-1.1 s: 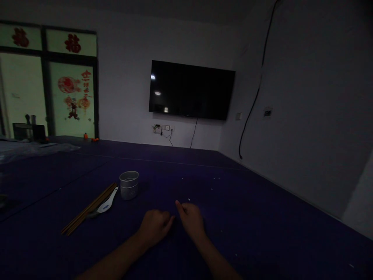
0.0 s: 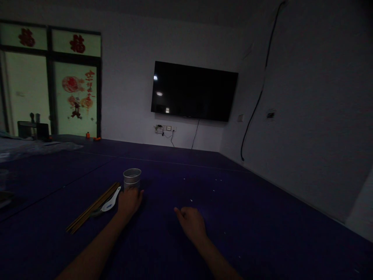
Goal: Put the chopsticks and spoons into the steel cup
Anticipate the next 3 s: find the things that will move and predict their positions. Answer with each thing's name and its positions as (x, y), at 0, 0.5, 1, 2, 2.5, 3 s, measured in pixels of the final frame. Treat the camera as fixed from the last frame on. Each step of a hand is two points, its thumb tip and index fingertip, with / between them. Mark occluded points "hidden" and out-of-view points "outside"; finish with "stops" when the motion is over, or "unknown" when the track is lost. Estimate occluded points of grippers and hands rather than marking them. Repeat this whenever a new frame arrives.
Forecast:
left hand: (142, 192)/(137, 197) (168, 210)/(164, 216) (171, 216)/(166, 226) (171, 214)/(165, 224) unknown

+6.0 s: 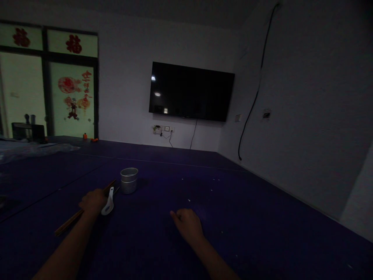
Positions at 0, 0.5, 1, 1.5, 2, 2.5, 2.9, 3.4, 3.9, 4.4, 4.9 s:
bunch of wooden chopsticks: (87, 208) (88, 209) (85, 202) (127, 180) (160, 189) (168, 195) (163, 202) (163, 219) (164, 218) (167, 222) (164, 222)
left hand: (108, 194)/(103, 197) (107, 197)/(102, 199) (102, 191)/(96, 188) (128, 180)/(128, 171) (163, 190)/(165, 186) (170, 200)/(172, 198) (168, 198)/(167, 199) (168, 219)/(168, 216) (169, 212)/(172, 213) (167, 212)/(172, 218) (159, 208)/(164, 203)
right hand: (172, 211)/(177, 225) (172, 211)/(177, 225) (172, 211)/(177, 225) (171, 210)/(173, 219) (162, 219)/(156, 204) (164, 222)/(158, 222) (160, 222)/(159, 230) (164, 219)/(168, 228) (170, 218)/(164, 210) (170, 220)/(160, 214) (166, 223)/(161, 212)

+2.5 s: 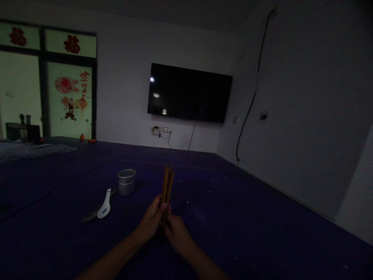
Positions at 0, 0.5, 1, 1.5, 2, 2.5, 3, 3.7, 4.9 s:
bunch of wooden chopsticks: (166, 197) (161, 204) (161, 221) (162, 220) (165, 225) (162, 224) stops
left hand: (167, 202)/(170, 200) (166, 200)/(165, 201) (166, 221)/(166, 218) (167, 214)/(170, 215) (165, 214)/(170, 220) (157, 210)/(162, 205) (157, 216)/(164, 210) (158, 216)/(165, 208) (159, 217)/(166, 213)
right hand: (162, 224)/(156, 224) (158, 224)/(157, 233) (162, 221)/(165, 230) (168, 220)/(162, 212) (167, 222)/(158, 216) (164, 226)/(159, 214) (164, 227)/(158, 215) (165, 228)/(159, 211) (163, 228)/(162, 212)

